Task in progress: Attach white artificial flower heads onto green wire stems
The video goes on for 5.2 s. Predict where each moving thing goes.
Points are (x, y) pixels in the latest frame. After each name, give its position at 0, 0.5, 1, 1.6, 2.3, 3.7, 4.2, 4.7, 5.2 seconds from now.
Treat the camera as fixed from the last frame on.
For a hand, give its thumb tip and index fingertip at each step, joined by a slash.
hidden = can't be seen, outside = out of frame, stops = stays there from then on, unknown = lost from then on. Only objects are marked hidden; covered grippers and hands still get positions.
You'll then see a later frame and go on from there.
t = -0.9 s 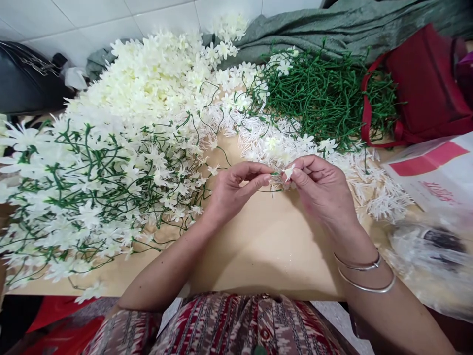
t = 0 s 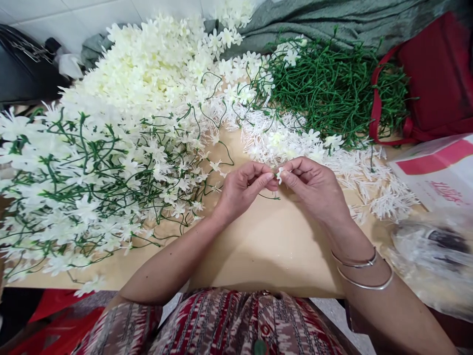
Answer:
forked green wire stem: (266, 191) (265, 192) (266, 192) (267, 191) (266, 197) (258, 204) stops
white artificial flower head: (279, 175) (277, 175) (278, 173) (278, 176) hidden (283, 203) stops
white artificial flower head: hidden hidden hidden hidden hidden (260, 161) (262, 164) (274, 172) (282, 170)
left hand: (279, 176)/(272, 178) (278, 177)/(271, 179) (278, 174)/(271, 177) (278, 177)/(271, 180) (281, 197)/(276, 201) (266, 165)/(259, 164) (264, 165)/(257, 166) (270, 176)/(277, 170) (277, 181)/(281, 171)
right hand: (275, 173)/(280, 176) (270, 175)/(277, 178) (279, 169)/(279, 167) (274, 175)/(281, 176) (325, 148)/(328, 148) (300, 160)/(302, 166) (283, 172)/(280, 178) (273, 176)/(279, 187) (281, 174)/(283, 169)

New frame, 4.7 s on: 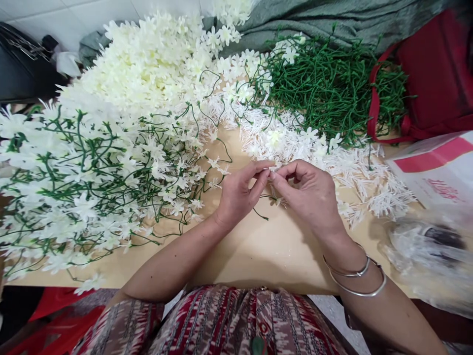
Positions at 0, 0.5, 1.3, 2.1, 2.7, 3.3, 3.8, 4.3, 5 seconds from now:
forked green wire stem: (258, 204) (258, 204) (258, 204) (264, 211) (269, 180) (266, 184) (262, 194) stops
white artificial flower head: (272, 170) (280, 168) (282, 167) (309, 155) (284, 171) (279, 177) stops
left hand: (268, 174)/(275, 168) (275, 179)/(279, 169) (273, 177)/(276, 172) (265, 217)/(268, 217) (276, 176)/(267, 178) (276, 175)/(267, 179) (280, 179)/(270, 183) (274, 173)/(269, 179) (276, 174)/(269, 180)
right hand: (271, 174)/(277, 185) (278, 171)/(281, 167) (278, 169)/(288, 169) (303, 156)/(308, 157) (281, 171)/(286, 169) (277, 175)/(280, 178) (273, 177)/(280, 180) (273, 173)/(278, 175) (273, 172)/(278, 176)

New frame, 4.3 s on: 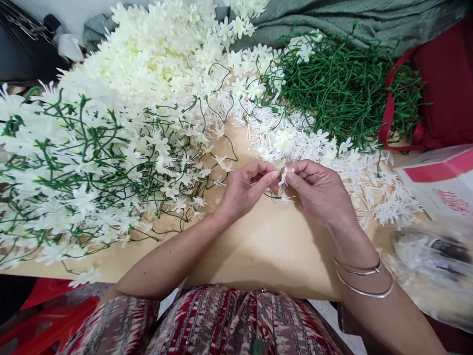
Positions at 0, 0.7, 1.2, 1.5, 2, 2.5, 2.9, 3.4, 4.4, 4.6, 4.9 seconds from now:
forked green wire stem: (271, 192) (270, 194) (275, 191) (270, 191) (274, 187) (271, 192) (271, 191) (272, 187) (239, 165) hidden hidden
white artificial flower head: (285, 198) (286, 201) (289, 195) (286, 194) (286, 195) (286, 197) (286, 196) (285, 189) (229, 136) hidden hidden
white artificial flower head: (284, 177) (284, 176) (287, 172) (284, 171) (286, 176) (283, 176) (281, 176) (282, 168) (218, 163) hidden hidden
left hand: (283, 174)/(275, 180) (285, 175)/(276, 181) (285, 174)/(276, 179) (282, 172)/(273, 179) (284, 177)/(279, 179) (286, 177)/(278, 182) (288, 178)/(278, 181) (282, 172)/(274, 175) (230, 141)/(259, 157) (243, 143)/(270, 155) (266, 162)/(268, 159)
right hand: (280, 174)/(284, 176) (281, 173)/(284, 177) (288, 169)/(285, 169) (291, 170)/(285, 165) (284, 174)/(290, 173) (282, 175)/(287, 175) (278, 177)/(285, 176) (293, 166)/(293, 161) (321, 163)/(305, 161) (305, 167)/(302, 168) (274, 186)/(271, 189)

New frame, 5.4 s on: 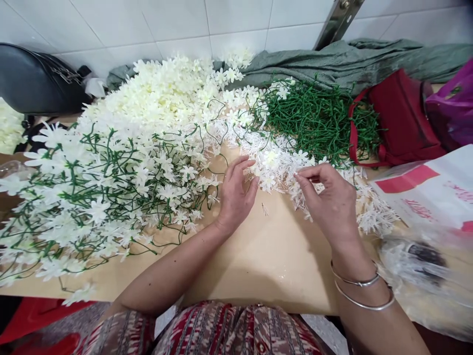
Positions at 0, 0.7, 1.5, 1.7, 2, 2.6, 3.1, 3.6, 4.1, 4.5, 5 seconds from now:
white artificial flower head: (253, 163) (280, 158) (299, 170) (297, 173) (298, 168) (284, 212) (311, 185) (276, 209) (280, 209) (274, 209) (269, 216)
forked green wire stem: hidden hidden hidden hidden hidden hidden (264, 207) (260, 214) (268, 198) (259, 208) (246, 196)
left hand: (256, 178)/(257, 165) (277, 160)/(276, 157) (294, 178)/(298, 174) (296, 184)/(302, 177) (289, 175)/(286, 163) (269, 132)/(276, 131) (272, 193)/(271, 190) (266, 207)/(269, 203) (268, 210)/(265, 212) (268, 215)/(274, 203) (247, 195)/(255, 192)
right hand: (298, 177)/(299, 181) (299, 173)/(292, 171) (298, 175)/(303, 168) (297, 176)/(301, 163) (299, 174)/(302, 177) (292, 212)/(294, 220) (303, 189)/(309, 191) (275, 211)/(278, 211) (279, 211)/(283, 211) (277, 211)/(282, 211) (268, 218)/(271, 218)

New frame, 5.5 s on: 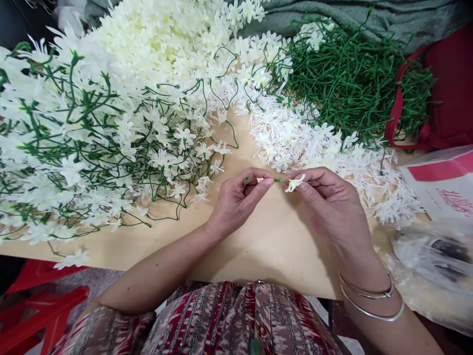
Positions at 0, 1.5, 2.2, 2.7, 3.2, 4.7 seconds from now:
white artificial flower head: (294, 183) (283, 194) stops
forked green wire stem: (259, 179) (264, 189) (267, 191) (264, 192) (266, 190) (264, 187)
left hand: (277, 181)/(272, 186) (281, 192)/(277, 197) (283, 194)/(280, 196) (280, 194)/(276, 201) (282, 197)/(282, 197) (281, 195)/(279, 200)
right hand: (292, 184)/(294, 185) (280, 191)/(282, 195) (284, 192)/(286, 196) (281, 193)/(283, 197) (288, 188)/(285, 187) (284, 191)/(289, 193)

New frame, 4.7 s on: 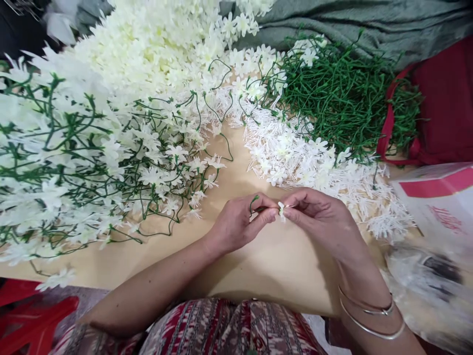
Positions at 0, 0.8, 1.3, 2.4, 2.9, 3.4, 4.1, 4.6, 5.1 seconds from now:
white artificial flower head: (282, 211) (282, 230) (282, 243) (282, 243) (282, 243) (282, 243) (282, 243) (282, 243) (291, 203)
forked green wire stem: (260, 203) (258, 219) (256, 229) (256, 229) (256, 229) (256, 229) (256, 229) (256, 229) (259, 207)
white artificial flower head: hidden hidden (266, 165) (292, 191) (293, 194) (296, 186) (299, 191) (303, 195) (309, 193)
left hand: (276, 213)/(275, 216) (287, 238)/(290, 225) (264, 170)/(263, 162) (291, 194)/(295, 190) (290, 200)/(294, 191) (289, 195)/(289, 191) (290, 195)/(295, 190) (250, 216)/(255, 210) (252, 209)/(247, 212)
right hand: (279, 209)/(285, 210) (301, 189)/(299, 191) (307, 186)/(300, 184) (294, 194)/(307, 186) (296, 194)/(296, 195) (296, 192)/(298, 182) (299, 191)/(298, 191) (299, 193)/(304, 194) (302, 191)/(314, 193)

